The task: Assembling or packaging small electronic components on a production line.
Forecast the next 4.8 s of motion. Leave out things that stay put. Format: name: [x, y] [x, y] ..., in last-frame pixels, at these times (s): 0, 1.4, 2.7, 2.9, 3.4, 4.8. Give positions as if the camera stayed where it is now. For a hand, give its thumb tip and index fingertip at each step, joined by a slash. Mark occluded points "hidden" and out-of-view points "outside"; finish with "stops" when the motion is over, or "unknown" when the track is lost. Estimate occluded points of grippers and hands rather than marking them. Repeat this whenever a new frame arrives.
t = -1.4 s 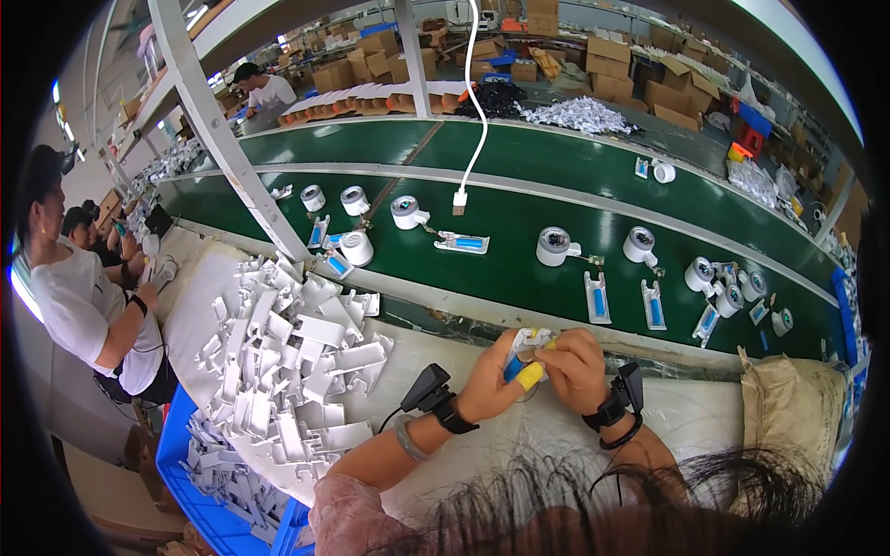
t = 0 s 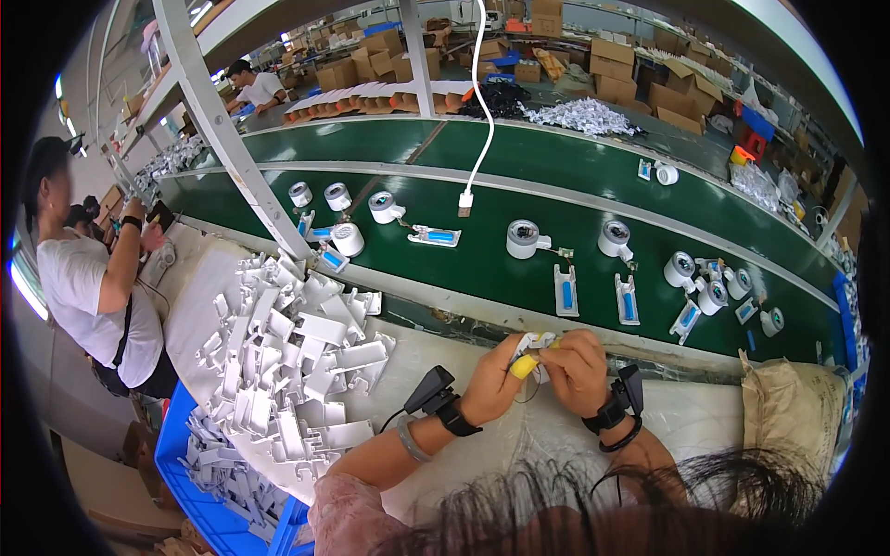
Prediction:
white mini fan assembly with blue battery: [530, 356] [537, 355] [526, 355] [528, 355] [511, 361] [430, 237]
left hand: [526, 361]/[537, 340] [535, 361]/[546, 341] [529, 359]/[542, 342] [527, 357]/[537, 343] [518, 351]/[526, 358] [505, 318]/[512, 316]
right hand: [549, 361]/[542, 354] [547, 361]/[547, 356] [540, 362]/[540, 354] [539, 363]/[539, 355] [528, 359]/[528, 346] [526, 366]/[529, 361]

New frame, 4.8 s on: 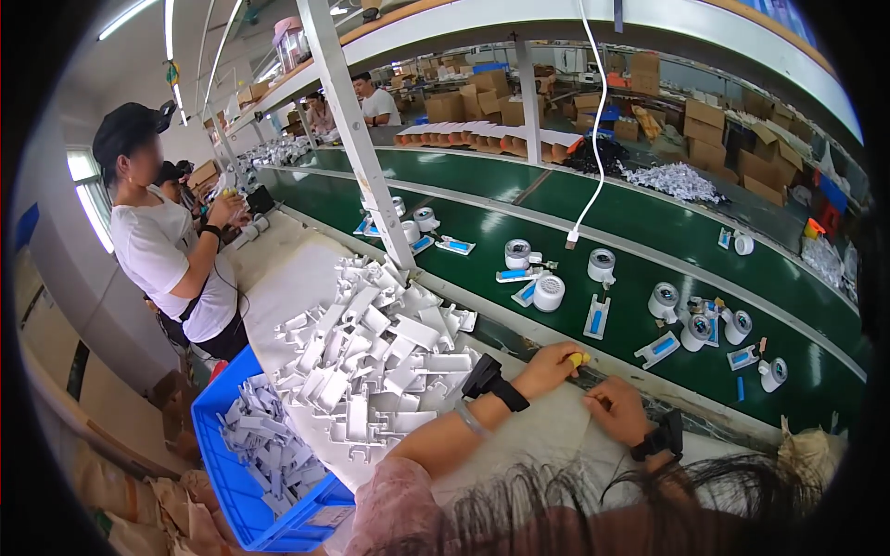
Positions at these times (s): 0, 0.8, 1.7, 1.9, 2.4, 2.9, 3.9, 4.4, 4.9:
left hand: [577, 359]/[584, 358] [559, 439]/[576, 417] [340, 320]/[344, 313] [345, 313]/[349, 307] [356, 329]/[354, 304] [326, 330]/[325, 314] [489, 499]/[499, 473] [491, 498]/[499, 478] [479, 492]/[482, 470]
right hand: [587, 403]/[591, 400] [591, 400]/[597, 379] [602, 429]/[605, 399] [602, 427]/[606, 398] [601, 422]/[606, 395] [596, 424]/[602, 397] [510, 405]/[504, 386] [546, 428]/[543, 404] [536, 433]/[528, 411]

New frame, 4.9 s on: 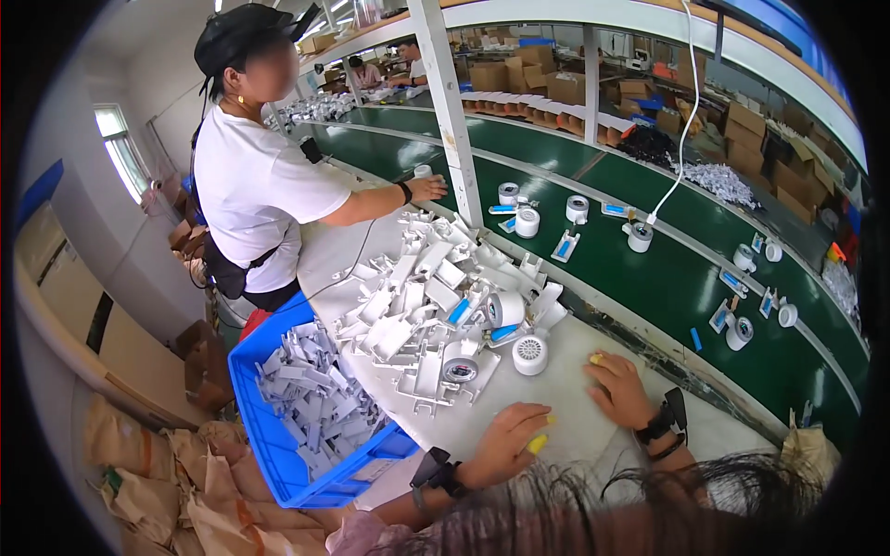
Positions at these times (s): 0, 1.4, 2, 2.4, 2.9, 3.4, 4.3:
white mini fan assembly with blue battery: [459, 370] [459, 370] [459, 370] [486, 351] [635, 438] stops
left hand: [542, 442]/[549, 420] [425, 397]/[404, 371] [438, 352]/[428, 325] [481, 362]/[489, 326] [548, 452]/[560, 424] [536, 450]/[549, 435] [508, 495]/[510, 486]
right hand: [592, 391]/[588, 369] [635, 360]/[634, 358] stops

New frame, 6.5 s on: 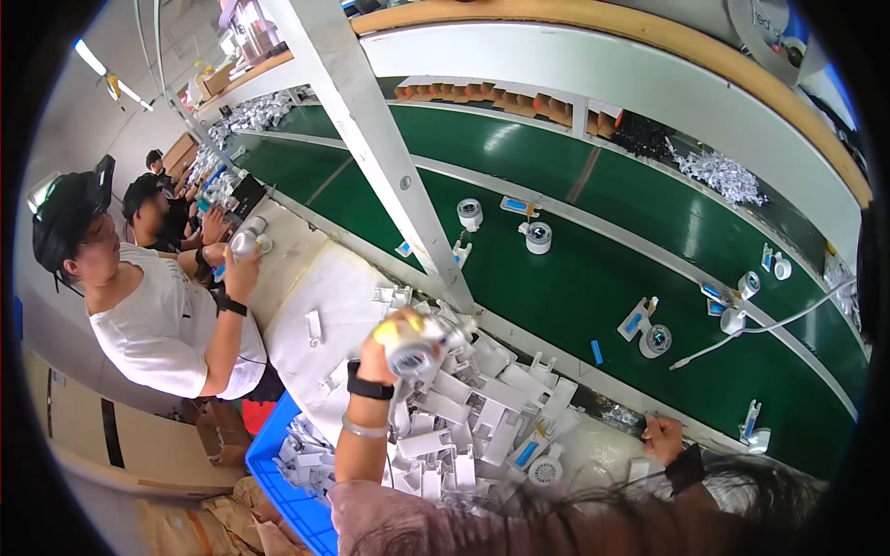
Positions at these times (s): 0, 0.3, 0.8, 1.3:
white mini fan assembly with blue battery: [414, 353] [263, 245] stops
white mini fan assembly with blue battery: [470, 214] [470, 214] [470, 214] [573, 258]
left hand: [384, 318]/[410, 321] [531, 374]/[548, 342] [477, 228]/[461, 221] [561, 248]/[549, 228]

